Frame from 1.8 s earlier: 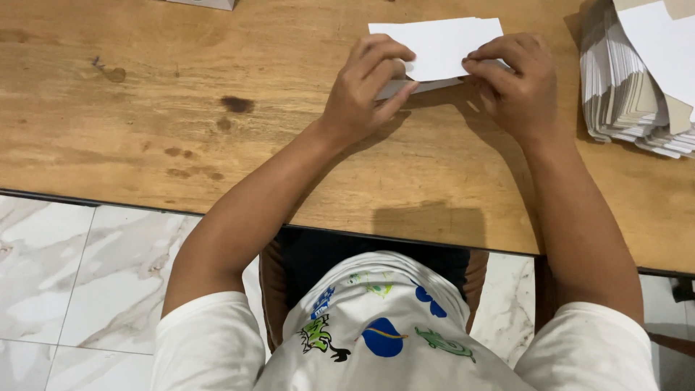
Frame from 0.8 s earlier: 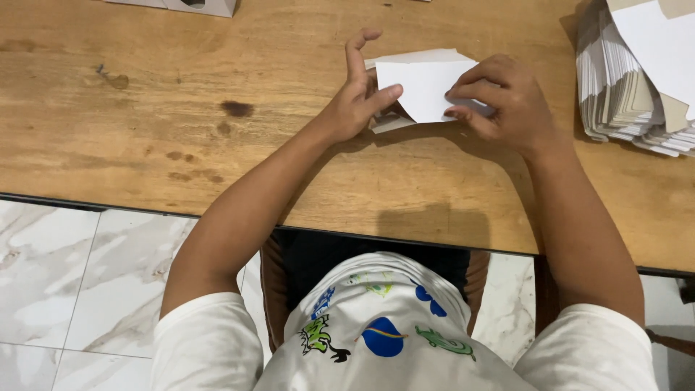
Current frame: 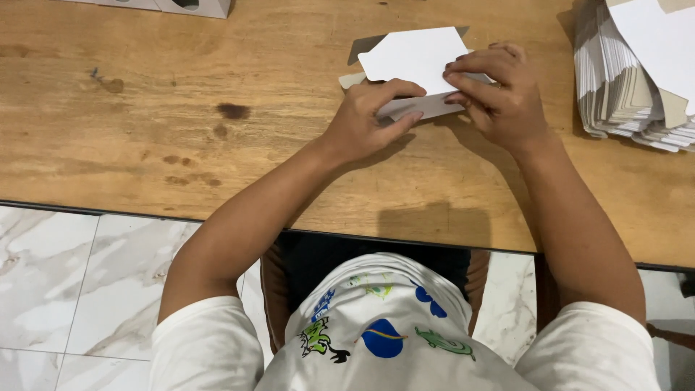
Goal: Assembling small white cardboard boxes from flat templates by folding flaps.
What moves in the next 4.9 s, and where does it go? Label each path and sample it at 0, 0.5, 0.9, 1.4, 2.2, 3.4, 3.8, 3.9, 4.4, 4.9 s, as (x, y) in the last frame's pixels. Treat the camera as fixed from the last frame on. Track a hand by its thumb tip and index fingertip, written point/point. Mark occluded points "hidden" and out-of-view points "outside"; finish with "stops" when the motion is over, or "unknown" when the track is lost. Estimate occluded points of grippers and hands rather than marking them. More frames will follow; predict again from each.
white cardboard box template: (418, 71) (413, 68) (420, 57) (423, 63) (444, 62) outside outside outside outside (441, 25)
left hand: (421, 113)/(424, 96) (417, 106)/(420, 95) (428, 119)/(436, 99) (434, 159)/(441, 140) (419, 109)/(403, 95) outside outside outside outside outside/(407, 6)
right hand: (443, 92)/(445, 79) (453, 85)/(438, 99) (455, 120)/(455, 61) (412, 132)/(431, 61) (492, 72)/(476, 44) outside outside (486, 11)/outside outside outside

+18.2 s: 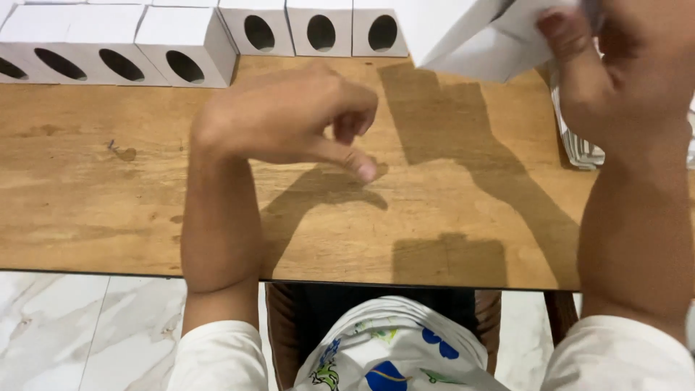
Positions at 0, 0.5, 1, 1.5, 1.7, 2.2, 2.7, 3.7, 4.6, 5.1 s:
white cardboard box template: (494, 30) (417, 148) (417, 150) (417, 148) (415, 150) (433, 153) (420, 147) (424, 132) (428, 142) (425, 139)
left hand: (382, 174)/(345, 136) (418, 183)/(413, 142) (419, 176)/(416, 158) (415, 177)/(419, 161) (415, 174)/(421, 163) (421, 169)/(428, 150) (413, 176)/(421, 152) (396, 147)/(379, 95) (409, 184)/(408, 154) (430, 188)/(421, 152)
right hand: (550, 10)/(578, 37) (436, 177)/(421, 155) (438, 172)/(425, 162) (441, 164)/(433, 160) (439, 163)/(433, 159) (458, 156)/(456, 142) (446, 165)/(443, 150) (462, 142)/(462, 133) (447, 175)/(456, 153) (441, 172)/(449, 152)

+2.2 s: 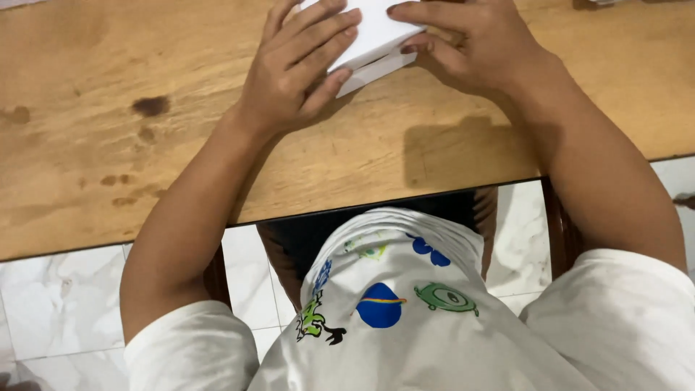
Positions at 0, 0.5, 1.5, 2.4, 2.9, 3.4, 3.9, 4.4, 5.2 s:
white cardboard box template: (367, 35) (345, 29) (345, 2) (347, 18) (343, 14) (352, 14) (350, 11) (357, 9) outside
left hand: (351, 64)/(355, 32) (345, 74)/(346, 36) (310, 34)/outside (333, 89)/(317, 42) (362, 90)/(341, 36) (366, 83)/(351, 59) (355, 69)/(345, 77) (349, 65)/(340, 71) outside
right hand: (404, 35)/(398, 12) (385, 51)/(378, 27) (403, 11)/outside (385, 67)/(389, 30) (374, 64)/(380, 30) (377, 48)/(378, 41) (381, 39)/(371, 56) (389, 34)/(404, 26) outside

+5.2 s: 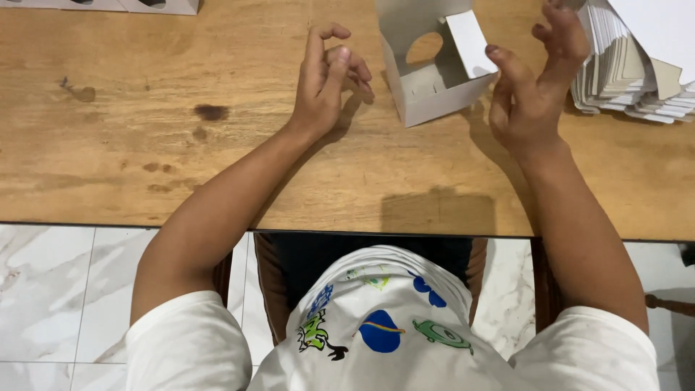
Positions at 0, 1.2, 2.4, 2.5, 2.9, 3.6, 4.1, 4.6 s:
white cardboard box template: (438, 63) (423, 77) (416, 80) (416, 82) (419, 88) (420, 92) (424, 85) (429, 89)
left hand: (345, 50)/(350, 39) (410, 115)/(393, 86) (384, 92)/(396, 102) (382, 91)/(395, 107) (379, 91)/(394, 90) (399, 116)/(391, 86) (406, 123)/(389, 90) (426, 143)/(405, 111)
right hand: (518, 69)/(484, 54) (429, 108)/(445, 76) (410, 123)/(421, 87) (410, 126)/(423, 87) (408, 133)/(418, 102) (414, 127)/(420, 103) (431, 107)/(431, 107) (415, 125)/(419, 123)

